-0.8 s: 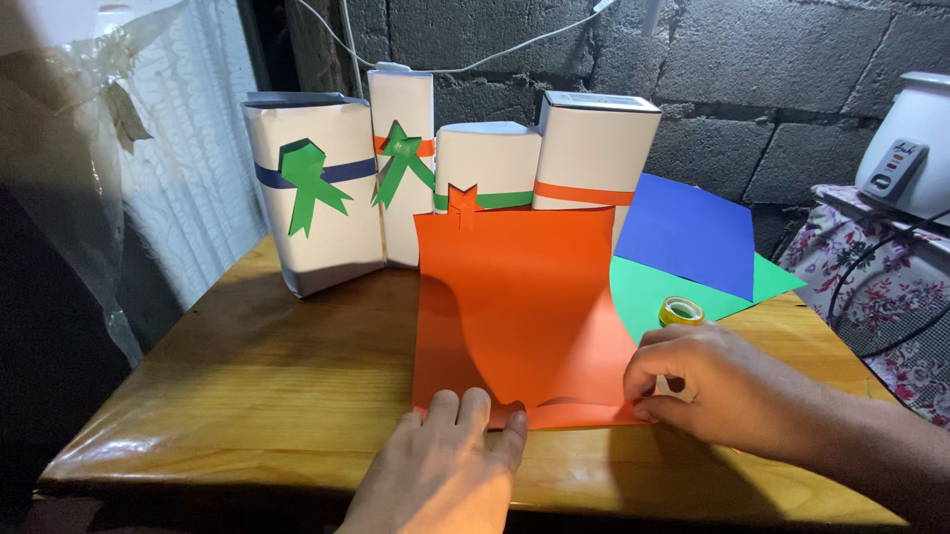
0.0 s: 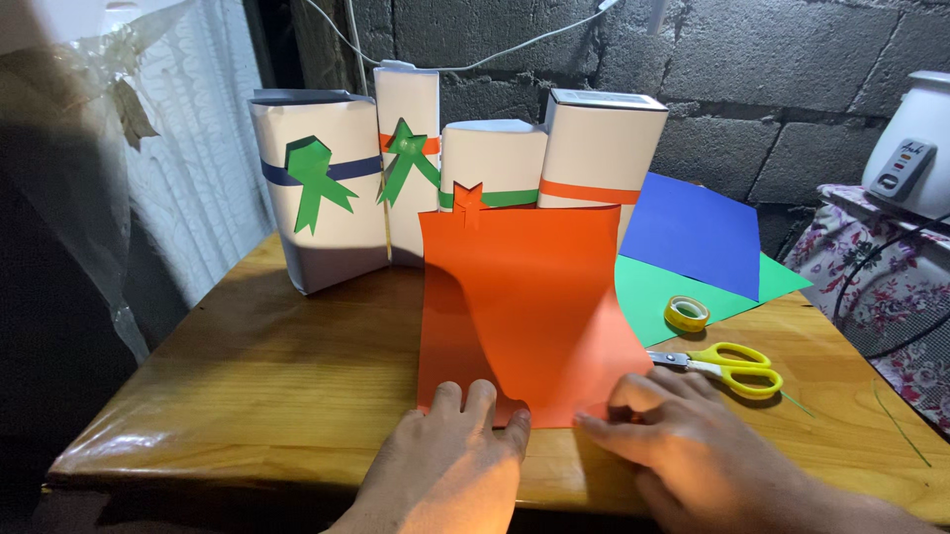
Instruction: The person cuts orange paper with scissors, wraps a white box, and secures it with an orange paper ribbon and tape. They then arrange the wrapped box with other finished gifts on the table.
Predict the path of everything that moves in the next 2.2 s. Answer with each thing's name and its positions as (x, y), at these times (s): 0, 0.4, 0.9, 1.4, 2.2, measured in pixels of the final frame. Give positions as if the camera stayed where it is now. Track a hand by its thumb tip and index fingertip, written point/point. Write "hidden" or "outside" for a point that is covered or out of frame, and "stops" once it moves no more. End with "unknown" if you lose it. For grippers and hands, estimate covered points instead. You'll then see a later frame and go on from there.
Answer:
left hand: (490, 481)/(506, 414) (482, 474)/(507, 420) (513, 457)/(510, 424) (517, 475)/(504, 425) (464, 438)/(460, 414)
right hand: (652, 471)/(584, 426) (715, 451)/(665, 424) (666, 465)/(602, 420) (657, 469)/(591, 431) (617, 438)/(598, 397)

